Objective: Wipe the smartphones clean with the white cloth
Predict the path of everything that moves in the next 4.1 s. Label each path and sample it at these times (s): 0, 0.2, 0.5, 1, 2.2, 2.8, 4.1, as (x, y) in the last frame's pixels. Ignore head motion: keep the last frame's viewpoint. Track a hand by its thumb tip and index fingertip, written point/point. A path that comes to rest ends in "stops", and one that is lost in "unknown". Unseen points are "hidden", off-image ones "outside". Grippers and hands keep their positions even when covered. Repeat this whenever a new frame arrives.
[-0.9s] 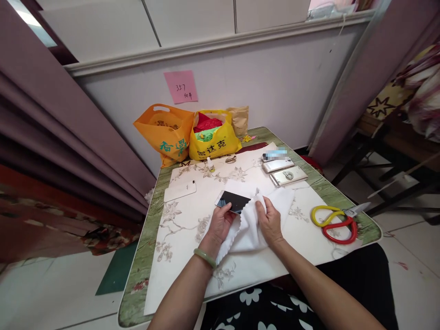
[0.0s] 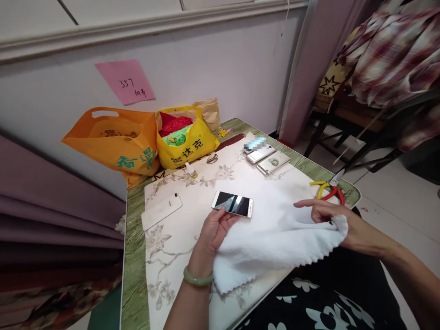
white smartphone with black screen: (232, 204) (234, 207) (230, 204) (227, 205) hidden (215, 199) (224, 197)
white cloth: (275, 234) (268, 234) (250, 234) (249, 230) (249, 225) (245, 216) (250, 229)
left hand: (226, 205)/(230, 200) (222, 203)/(227, 199) (218, 199)/(226, 194) (212, 196)/(225, 190) unknown
right hand: (314, 232)/(323, 233) (297, 226)/(291, 220) (258, 204)/(253, 191) (249, 207)/(249, 196) (235, 231)/(222, 216) (225, 206)/(220, 189) (235, 239)/(221, 219)

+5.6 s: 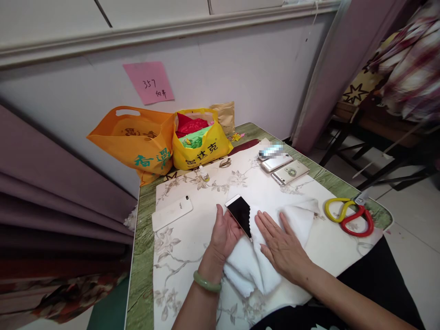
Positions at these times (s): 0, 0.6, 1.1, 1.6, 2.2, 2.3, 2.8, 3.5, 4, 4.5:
white cloth: (268, 243) (267, 244) (256, 231) (268, 242) (270, 251) (269, 249) (258, 231) (267, 239) (279, 250) (269, 246)
right hand: (264, 241)/(255, 218) (251, 257)/(238, 232) (238, 223)/(230, 202) (261, 238)/(253, 215) (261, 267)/(245, 241) (254, 262)/(241, 234) (237, 232)/(228, 210) (254, 232)/(247, 210) (271, 264)/(257, 238) (248, 249)/(235, 229)

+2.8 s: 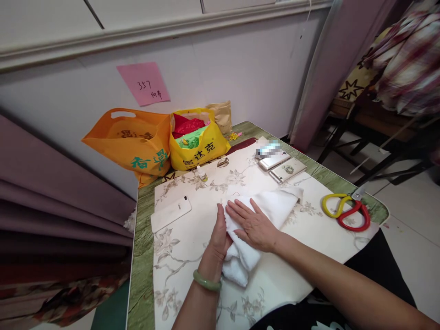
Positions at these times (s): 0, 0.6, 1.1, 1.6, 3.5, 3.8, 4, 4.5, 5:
white smartphone with black screen: (238, 208) (236, 209) (243, 215) hidden (240, 207) (238, 201) (237, 197) (237, 203) (236, 209)
white cloth: (256, 229) (265, 237) (277, 247) (267, 244) (267, 246) (261, 237) (259, 235) (259, 230) (263, 239)
left hand: (222, 203)/(240, 201) (221, 203)/(233, 194) (222, 203)/(234, 195) unknown
right hand: (235, 231)/(226, 209) (252, 230)/(245, 208) (269, 261)/(255, 236) (247, 248)/(233, 228) (246, 254)/(235, 229) (235, 238)/(226, 215) (230, 233)/(223, 209) (231, 215)/(228, 195) (249, 230)/(246, 207)

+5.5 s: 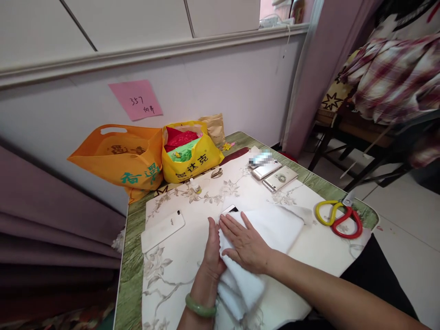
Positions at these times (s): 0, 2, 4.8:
white cloth: (256, 251) (245, 255) (248, 254)
right hand: (223, 253)/(218, 223) (206, 251)/(208, 221) (205, 250)/(209, 219)

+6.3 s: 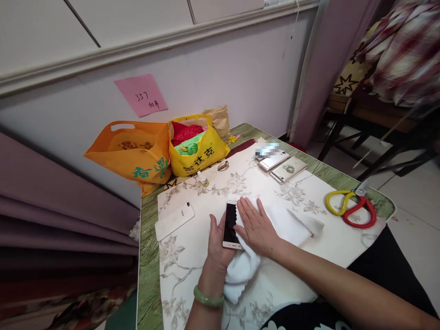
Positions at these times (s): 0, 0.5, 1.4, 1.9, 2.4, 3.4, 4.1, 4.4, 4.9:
white smartphone with black screen: (231, 225) (232, 217) (233, 204) (230, 227) (230, 218) (231, 204) (231, 225) (233, 209) (231, 227)
left hand: (217, 213)/(233, 206) (215, 217)/(230, 209) (217, 222)/(221, 212) (217, 214)/(233, 208) (216, 217)/(227, 210) (214, 217)/(227, 209) (215, 215)/(233, 209) (216, 215)/(231, 213) (215, 214)/(233, 208)
right hand: (235, 226)/(237, 203) (215, 237)/(216, 211) (214, 241)/(213, 215) (230, 222)/(231, 201) (216, 234)/(216, 211) (214, 239)/(215, 214) (232, 247)/(230, 220) (221, 259)/(218, 227) (231, 227)/(234, 203)

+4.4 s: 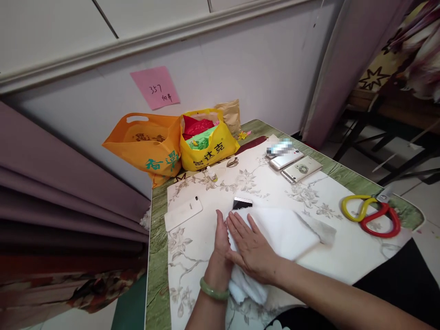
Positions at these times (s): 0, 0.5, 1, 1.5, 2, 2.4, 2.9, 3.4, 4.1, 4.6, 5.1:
white smartphone with black screen: (241, 205) (238, 223) (241, 207) (238, 222) (240, 215) (236, 225) (240, 219) (235, 225) (239, 215) (235, 218) (239, 203)
white cloth: (271, 246) (271, 237) (271, 244) (271, 237) (274, 244) (268, 236) (272, 244) (268, 237) (271, 241) (267, 238) (264, 236)
right hand: (227, 254)/(225, 222) (238, 223)/(242, 199) (231, 256)/(227, 224) (236, 223)/(238, 200) (239, 278)/(231, 238) (234, 223)/(233, 202) (243, 267)/(237, 231) (234, 224)/(231, 204) (238, 267)/(231, 235) (244, 223)/(235, 207) (233, 241)/(223, 228)

